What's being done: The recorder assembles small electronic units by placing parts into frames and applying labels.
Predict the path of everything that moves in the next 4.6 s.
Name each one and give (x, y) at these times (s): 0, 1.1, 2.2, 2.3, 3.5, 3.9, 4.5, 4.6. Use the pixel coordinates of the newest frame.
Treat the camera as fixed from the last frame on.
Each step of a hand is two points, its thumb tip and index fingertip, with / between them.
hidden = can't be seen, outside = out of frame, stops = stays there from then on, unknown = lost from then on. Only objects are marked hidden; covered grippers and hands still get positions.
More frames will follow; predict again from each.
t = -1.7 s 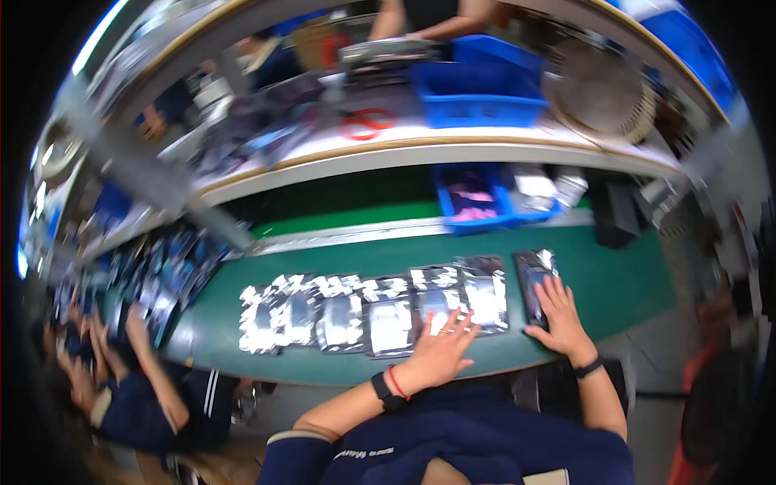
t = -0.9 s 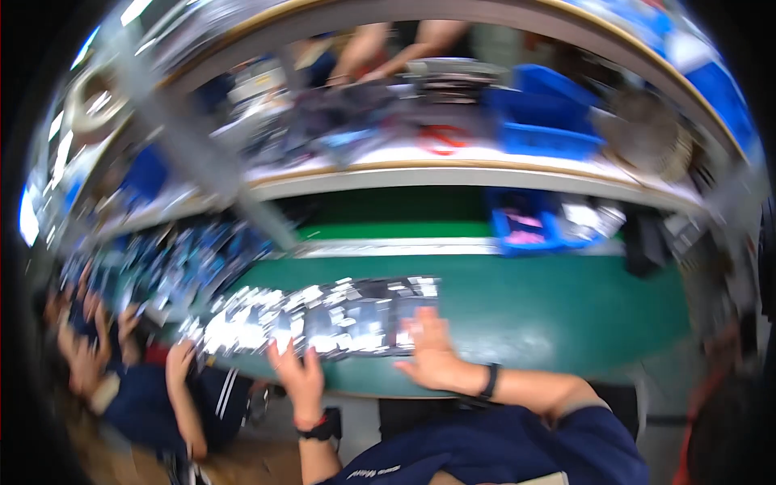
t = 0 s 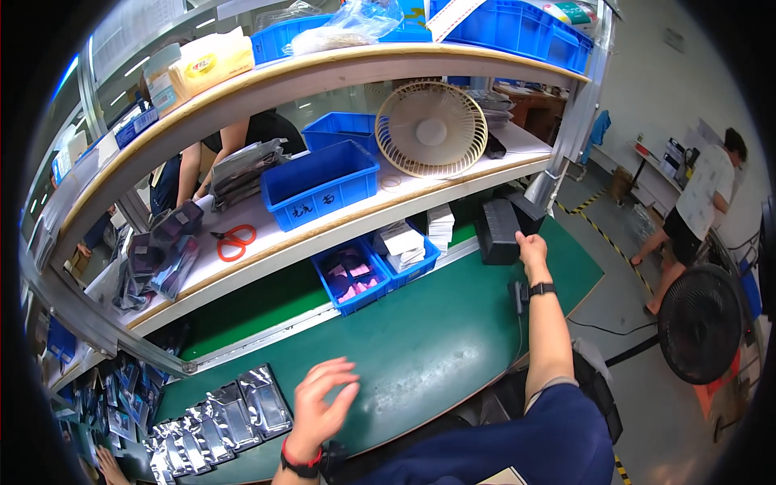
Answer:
small stack of black trays: hidden (455, 303) (358, 391) (363, 390) (414, 347) (394, 366) (435, 344) (436, 344)
large stack of black trays: (498, 232) (498, 246) stops
left hand: (356, 388)/(354, 381) (472, 326)/(468, 329) (362, 387)/(357, 400) (366, 387)/(360, 400) (324, 425)/(311, 396) (387, 357)/(385, 367) (405, 353)/(398, 361) (437, 341)/(432, 351)
right hand: (516, 233)/(523, 244) (518, 242)/(532, 250) (406, 351)/(414, 348) (387, 365)/(394, 364) (428, 339)/(429, 326) (392, 363)/(403, 359) (439, 332)/(444, 336) (442, 334)/(448, 339)

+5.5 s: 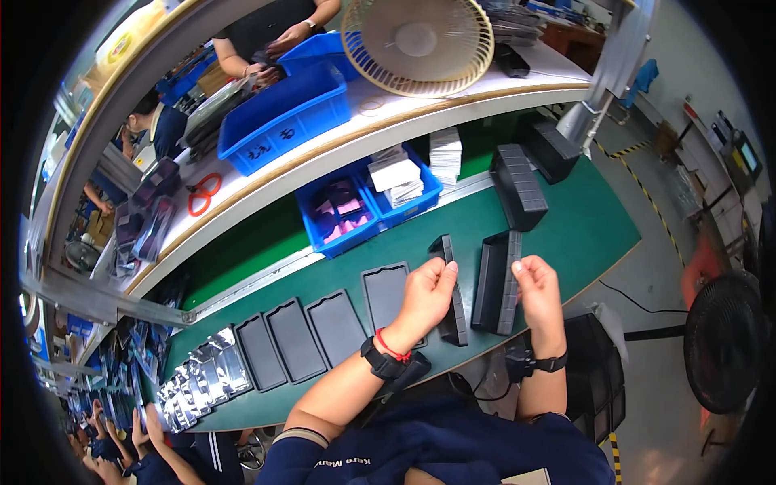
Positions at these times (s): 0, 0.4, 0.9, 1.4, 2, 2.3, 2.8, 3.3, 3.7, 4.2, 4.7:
black plastic tray: (261, 353) (261, 353) (261, 353) (261, 353) (261, 353) (261, 353) (214, 381) stops
black plastic tray: (296, 341) (296, 341) (296, 341) (296, 341) (296, 341) (296, 341) (236, 372) stops
black plastic tray: (338, 331) (338, 331) (338, 331) (338, 331) (338, 331) (338, 331) (265, 371) stops
black plastic tray: (389, 301) (389, 301) (389, 301) (389, 301) (389, 301) (389, 301) (295, 348) stops
black plastic tray: (450, 291) (449, 291) (449, 291) (449, 291) (449, 291) (449, 291) (333, 334) (338, 329) stops
black plastic tray: hidden hidden (502, 266) (502, 266) (502, 266) (502, 266) (368, 299) (374, 292) stops
black plastic tray: hidden hidden hidden (529, 281) (519, 282) (490, 290) (437, 303) stops
black plastic tray: hidden hidden hidden (562, 269) (547, 276) (525, 308) (447, 287) (485, 264) stops
small stack of black trays: (497, 283) (500, 283) (538, 281) hidden hidden hidden hidden hidden hidden hidden hidden
thin stack of black trays: hidden hidden hidden hidden hidden hidden hidden hidden hidden (490, 185) (508, 229)
large stack of black trays: (518, 187) (518, 187) (518, 187) (518, 187) (518, 187) (518, 187) (518, 187) (518, 187) (512, 182) (519, 166) (491, 178)
left hand: (456, 267)/(449, 288) (508, 267)/(498, 285) (533, 271)/(528, 280) (545, 272)/(543, 278) (514, 332)/(520, 305) unknown
right hand: (511, 266)/(509, 275) (515, 264)/(513, 273) (541, 262)/(539, 270) (555, 259)/(553, 269) (553, 291)/(573, 261) (543, 316)/(565, 286) (476, 297)/(497, 264) (519, 250)/(528, 233) (525, 194)/(537, 205) (529, 159)/(542, 167) (526, 239)/(530, 246)

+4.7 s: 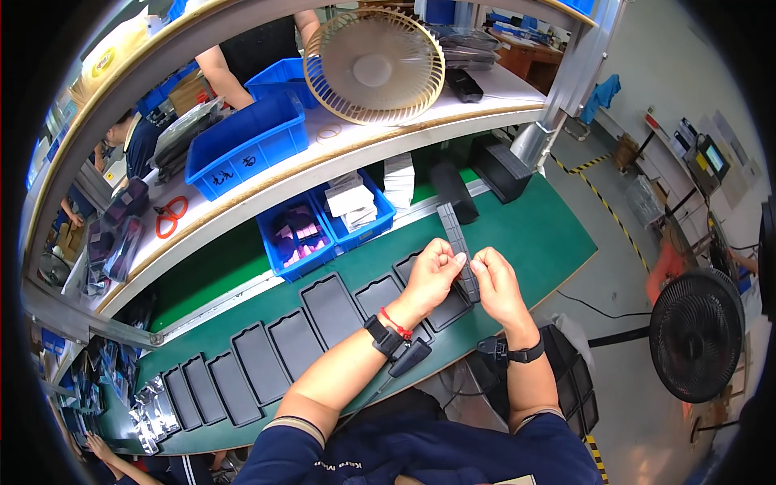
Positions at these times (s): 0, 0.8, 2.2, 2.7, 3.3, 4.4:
black plastic tray: hidden (484, 262) (459, 297) stops
bunch of pink-tabbed films: hidden hidden hidden hidden (197, 319) (173, 468)
left hand: (462, 256)/(455, 257) (480, 274)/(472, 277) (278, 389)/(281, 386) (215, 422)/(218, 420) (208, 410)/(216, 395) (175, 468)/(174, 461)
right hand: (476, 261)/(480, 267) (506, 258)/(505, 268) (326, 296)/(314, 269) (285, 258)/(263, 239) (215, 338)/(199, 325) (162, 438)/(159, 420)

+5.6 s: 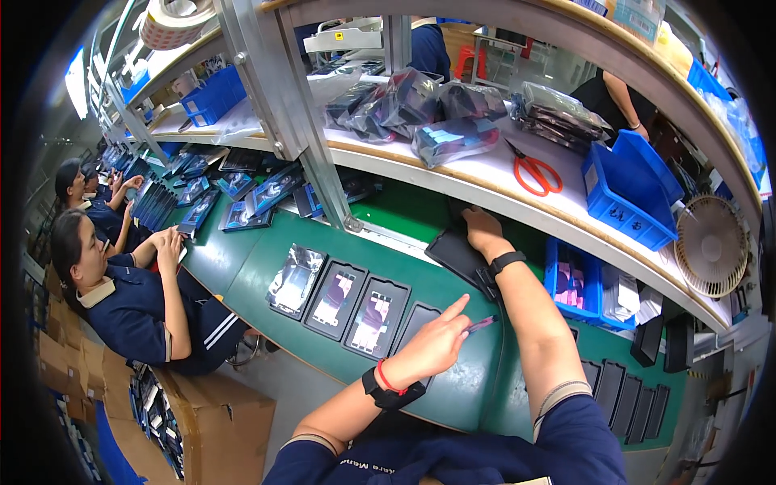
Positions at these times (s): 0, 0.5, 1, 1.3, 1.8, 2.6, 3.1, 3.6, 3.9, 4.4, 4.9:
black plastic tray: (458, 258) (469, 266) (489, 343) (483, 351) stops
black plastic tray: hidden hidden (523, 329) (531, 353) (534, 351) (534, 351) (534, 351) (532, 344) (477, 323) stops
black plastic tray: (577, 358) (577, 358) (577, 358) (577, 358) (577, 358) (577, 358) (577, 358) (577, 358) (577, 358) (542, 342) (524, 330)
black plastic tray: (597, 392) (597, 392) (597, 392) (597, 392) (597, 392) (597, 392) (597, 392) (597, 392) (597, 392) (558, 377) (555, 369)
black plastic tray: hidden hidden (622, 393) (622, 393) (622, 393) (622, 393) (622, 393) (622, 393) (622, 393) (596, 382) (585, 376)
black plastic tray: (607, 393) (607, 393) (607, 393) (607, 393) (607, 393) (607, 393) (607, 393) (607, 393) (607, 393) (626, 393) (621, 389)
black plastic tray: (626, 405) (626, 405) (626, 405) (626, 405) (626, 405) (626, 405) (626, 405) (626, 405) (626, 405) (644, 404) (631, 400)
black plastic tray: (656, 411) (656, 411) (656, 411) (656, 411) (656, 411) (656, 411) (656, 411) (656, 411) (681, 396) (660, 403) (650, 400)
bunch of pink-tabbed films: (478, 325) (492, 297) (477, 380) (470, 390) (431, 354) (446, 341) (525, 340) hidden hidden hidden hidden
pink-tabbed film: hidden hidden hidden hidden (437, 342) (398, 330) (373, 321) stops
pink-tabbed film: hidden hidden hidden hidden hidden (478, 355) (450, 342) (422, 328) stops
pink-tabbed film: hidden hidden hidden hidden hidden hidden (530, 347) (475, 322) stops
pink-tabbed film: hidden hidden hidden hidden hidden hidden hidden (611, 363) (613, 362) (555, 349) (523, 332)
left hand: (461, 335)/(465, 325) (480, 299)/(484, 294) (466, 373)/(470, 372) (459, 385)/(462, 384) (439, 368)/(444, 355) (455, 353)/(454, 344) (533, 351)/(534, 349) (560, 400)/(573, 373) (581, 418)/(605, 389) (573, 415)/(586, 384) (547, 412)/(567, 376)
right hand: (474, 224)/(464, 214) (503, 226)/(501, 220) (549, 365)/(547, 360) (562, 383)/(554, 382) (447, 355)/(455, 345) (504, 347)/(514, 332) (568, 347)/(577, 346) (620, 361)/(633, 360) (682, 394)/(692, 398) (658, 400)/(665, 404) (621, 322)/(629, 308)

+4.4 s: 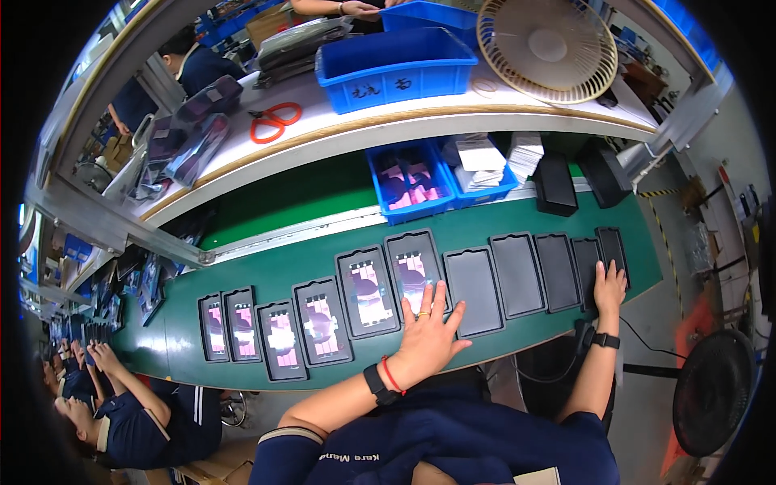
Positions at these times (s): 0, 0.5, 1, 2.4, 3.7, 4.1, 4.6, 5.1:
black plastic tray: (416, 274) (382, 280) stops
black plastic tray: (473, 291) (438, 300) stops
black plastic tray: (518, 275) (487, 283) stops
black plastic tray: (557, 272) (544, 274) (530, 277) stops
black plastic tray: (587, 274) (568, 275) stops
black plastic tray: (612, 258) (594, 263) stops
bunch of pink-tabbed films: hidden hidden hidden (378, 304) (501, 258) (512, 255) (489, 227) (414, 174)
pink-tabbed film: (415, 280) (381, 285) stops
pink-tabbed film: hidden hidden hidden (453, 275) (432, 308) stops
pink-tabbed film: hidden hidden hidden hidden (537, 271) (527, 285) stops
pink-tabbed film: hidden hidden hidden hidden hidden (579, 265) (565, 278) (565, 278)
left hand: (467, 344)/(461, 304) (416, 360)/(412, 314) (354, 369)/(346, 342) (389, 318)/(400, 308) (513, 275)/(518, 274) (519, 266)/(525, 267) (501, 241)/(502, 248) (422, 181)/(405, 159)
right hand: (597, 264)/(613, 262) (442, 222)/(446, 199) (379, 205)/(375, 175) (446, 270)/(436, 244) (546, 264)/(560, 252) (593, 258)/(600, 251) (615, 245)/(616, 247) (603, 257)/(616, 247)

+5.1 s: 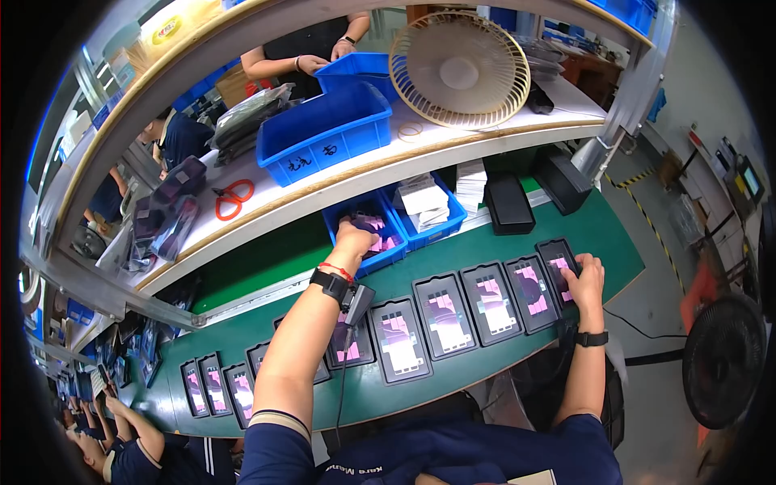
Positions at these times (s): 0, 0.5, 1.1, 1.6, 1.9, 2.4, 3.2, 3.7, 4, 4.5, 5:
bunch of white packets: hidden hidden (443, 189) (460, 188) (379, 300) (243, 415) (198, 461) (195, 473) (198, 465) (205, 460) (213, 449)
white packet: hidden hidden hidden hidden hidden hidden (217, 440) (190, 414) stops
white packet: hidden hidden hidden hidden hidden hidden hidden hidden (203, 454) (205, 429) (205, 429)
left hand: (375, 236)/(358, 217) (381, 255)/(367, 228) (361, 300)/(361, 289) (356, 328)/(359, 322) (342, 357)/(351, 335) (237, 416)/(242, 397) (194, 463)/(194, 452) (196, 474)/(192, 467) (197, 468)/(193, 459) (202, 460)/(200, 451) (211, 449)/(209, 439)
right hand: (565, 273)/(577, 260) (407, 210)/(441, 191) (427, 197)/(443, 182) (443, 187)/(455, 180) (386, 292)/(387, 280) (249, 399)/(250, 397) (200, 444)/(198, 437) (179, 424)/(179, 414) (194, 449)/(190, 443) (201, 440)/(197, 431) (214, 437)/(215, 429)

